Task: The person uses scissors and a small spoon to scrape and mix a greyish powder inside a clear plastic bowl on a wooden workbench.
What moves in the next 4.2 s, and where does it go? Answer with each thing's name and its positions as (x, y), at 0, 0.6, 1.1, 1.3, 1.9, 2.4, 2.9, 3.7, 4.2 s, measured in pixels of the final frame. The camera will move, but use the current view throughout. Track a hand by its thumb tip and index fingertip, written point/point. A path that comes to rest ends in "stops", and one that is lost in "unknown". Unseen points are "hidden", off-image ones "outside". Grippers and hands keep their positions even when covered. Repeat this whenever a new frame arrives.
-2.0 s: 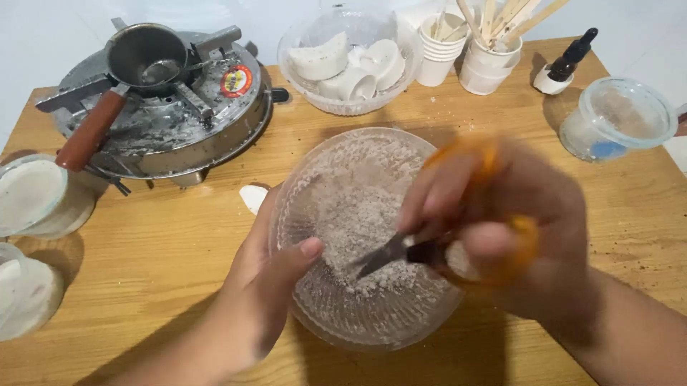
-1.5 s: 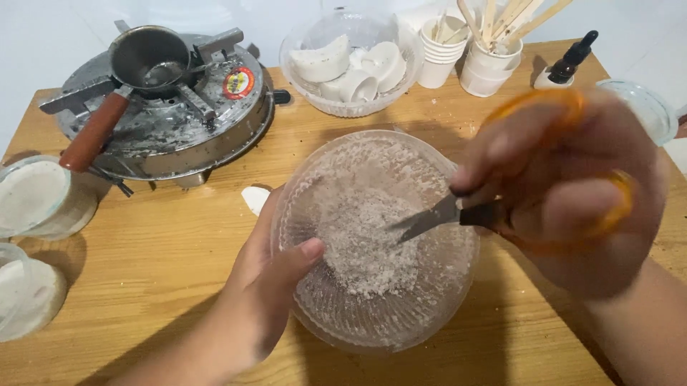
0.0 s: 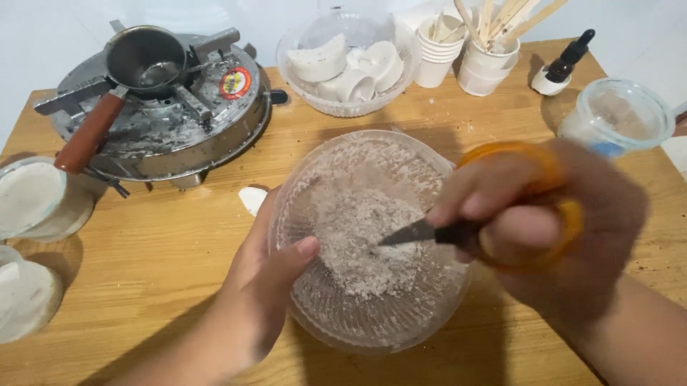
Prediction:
orange-handled scissors: (453, 229) (409, 248) (447, 230) (438, 242) (435, 240) (471, 223) (467, 223) (483, 213) (478, 198)
right hand: (523, 229)/(477, 208) (457, 266)/(426, 239) (548, 226)/(478, 192) (481, 225)/(450, 218) (474, 218)/(442, 209) (570, 190)/(494, 181) (493, 208)/(462, 191) (592, 223)/(510, 129) (510, 177)/(490, 169)

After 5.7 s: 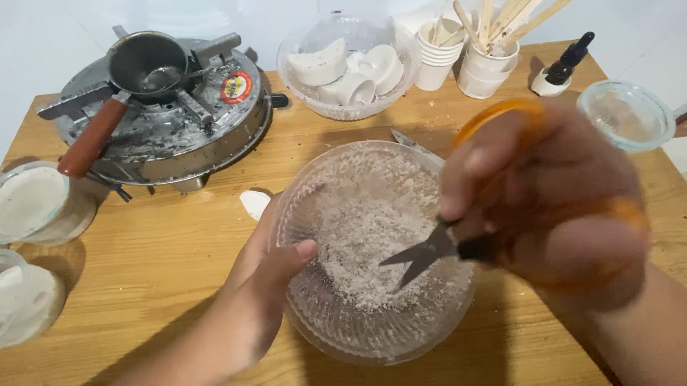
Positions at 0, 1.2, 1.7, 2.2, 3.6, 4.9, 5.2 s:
clear ribbed plastic bowl of grey powder: (375, 251) (376, 237) (374, 237) (369, 234) (361, 246) (391, 266) (391, 266)
orange-handled scissors: (458, 237) (433, 208) (428, 215) (437, 238) (619, 82) (530, 174) (528, 181)
left hand: (310, 239)/(328, 181) (342, 302)/(325, 166) (338, 295)/(322, 168) (329, 270)/(319, 173) (274, 236)/(315, 232) (440, 216)/(418, 87) (445, 248)/(429, 95)
right hand: (593, 247)/(479, 164) (483, 160)/(450, 168) (447, 178)/(442, 191) (497, 239)/(450, 217) outside outside/(553, 62) outside/(547, 83)

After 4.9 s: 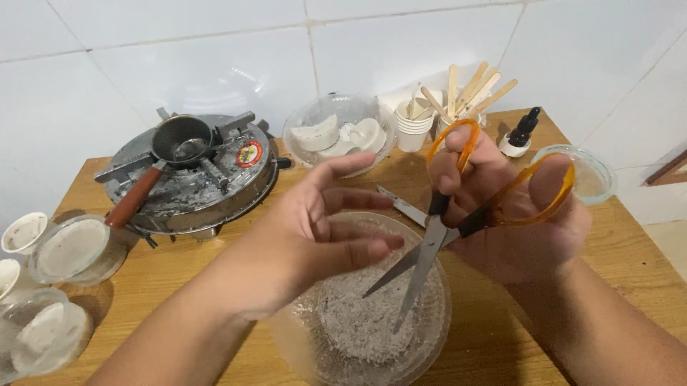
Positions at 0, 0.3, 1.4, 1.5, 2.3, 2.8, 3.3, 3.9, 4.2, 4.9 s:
orange-handled scissors: (442, 225) (435, 231) (498, 169) (478, 166) (437, 217) (442, 215) (505, 164) (439, 205) (444, 208) (433, 234)
left hand: (383, 256)/(375, 161) (394, 281)/(387, 164) (374, 269)/(362, 157) (364, 246)/(351, 125) (378, 245)/(412, 174) (364, 254)/(403, 167) (373, 270)/(364, 139) (372, 231)/(367, 162) (365, 224)/(356, 158) (372, 213)/(366, 170)
right hand: (560, 159)/(454, 149) (545, 166)/(445, 165) (634, 105)/(530, 95) (595, 101)/(496, 108) (484, 180)/(463, 175) (502, 158)/(475, 164) (613, 89)/(534, 120) (497, 131)/(467, 158) (484, 132)/(465, 165) (482, 188)/(462, 202)

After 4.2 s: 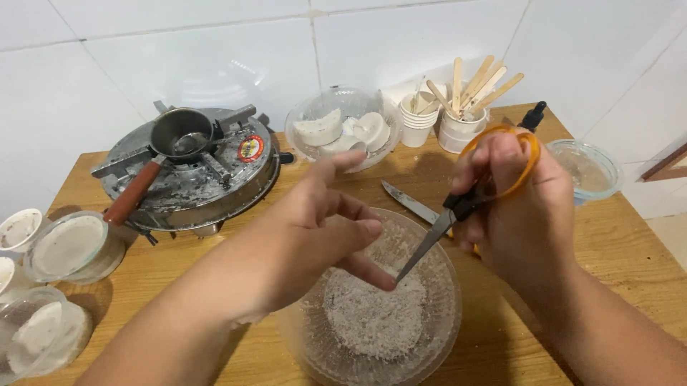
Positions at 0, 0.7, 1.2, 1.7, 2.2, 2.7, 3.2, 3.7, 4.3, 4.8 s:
orange-handled scissors: (457, 208) (451, 235) (453, 209) (460, 205) (454, 221) (459, 215) (468, 235) (478, 201) (475, 190) (448, 218)
left hand: (378, 224)/(366, 157) (386, 213)/(375, 169) (388, 212)/(391, 157) (336, 168)/(360, 132) (329, 154)/(382, 157) (395, 299)/(406, 142) (380, 227)/(390, 126) (378, 252)/(371, 134) (294, 294)/(317, 223) (214, 218)/(192, 175)
right hand: (501, 131)/(479, 165) (506, 189)/(479, 202) (503, 134)/(476, 162) (514, 127)/(486, 161) (497, 144)/(470, 196) (530, 185)/(501, 187) (509, 146)/(486, 209) (564, 133)/(523, 155) (543, 125)/(504, 140) (476, 222)/(452, 233)

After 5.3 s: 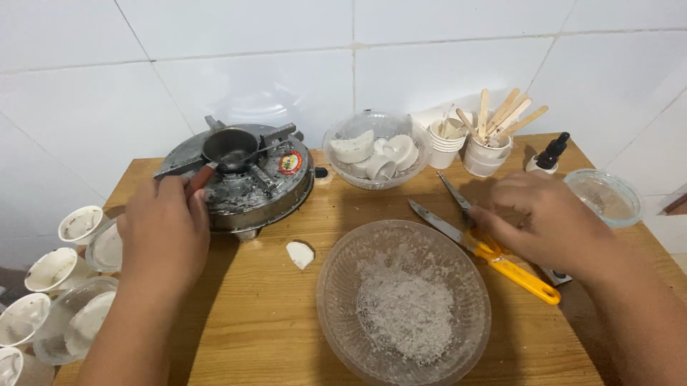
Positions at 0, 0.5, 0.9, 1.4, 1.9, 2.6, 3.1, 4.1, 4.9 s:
clear ribbed plastic bowl of grey powder: (404, 305) (404, 305) (404, 305) (404, 305) (404, 305) (390, 288) (389, 293) (391, 293) (391, 287)
small metal pot with wooden handle: (224, 154) (372, 184) (315, 145) (227, 154) (235, 155) stops
small metal spoon: (259, 151) (409, 225) (470, 198) (433, 230) (442, 238) (420, 239) (402, 246) (406, 261) (437, 246)
left hand: (199, 194)/(188, 193) (313, 239)/(314, 212) (264, 208)/(272, 176) (211, 194)/(196, 179) (358, 280)/(333, 223) (332, 293)/(347, 217) (338, 284)/(357, 222) (336, 281)/(354, 223) (333, 280)/(351, 221)
right hand: (473, 212)/(501, 225) (424, 275)/(433, 188) (521, 185)/(504, 203) (473, 223)/(448, 231) (489, 236)/(462, 238) (478, 261)/(450, 249) (446, 274)/(423, 259) (442, 277)/(421, 267) (468, 268)/(452, 259)

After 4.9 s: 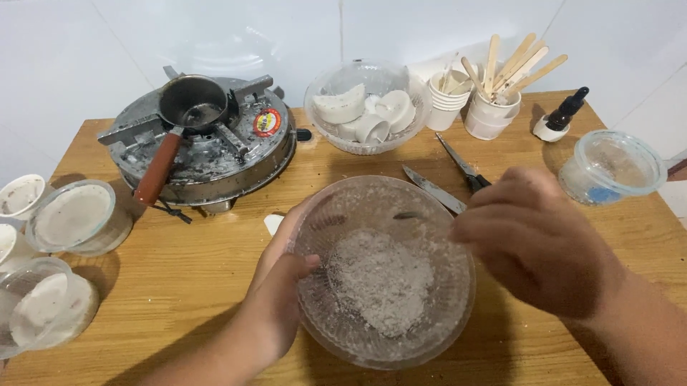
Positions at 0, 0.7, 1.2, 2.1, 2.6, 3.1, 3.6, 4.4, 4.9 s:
small metal spoon: (436, 221) (424, 219) (422, 210) (455, 258) (426, 304) (426, 278) (414, 257) (428, 257) (415, 271)
right hand: (476, 249)/(455, 238) (470, 233)/(448, 238) (463, 229)/(446, 225) (485, 309)/(479, 292) (471, 340)/(460, 337) (502, 244)/(471, 274) (486, 253)/(453, 257) (487, 250)/(460, 254) (470, 259)/(444, 265)

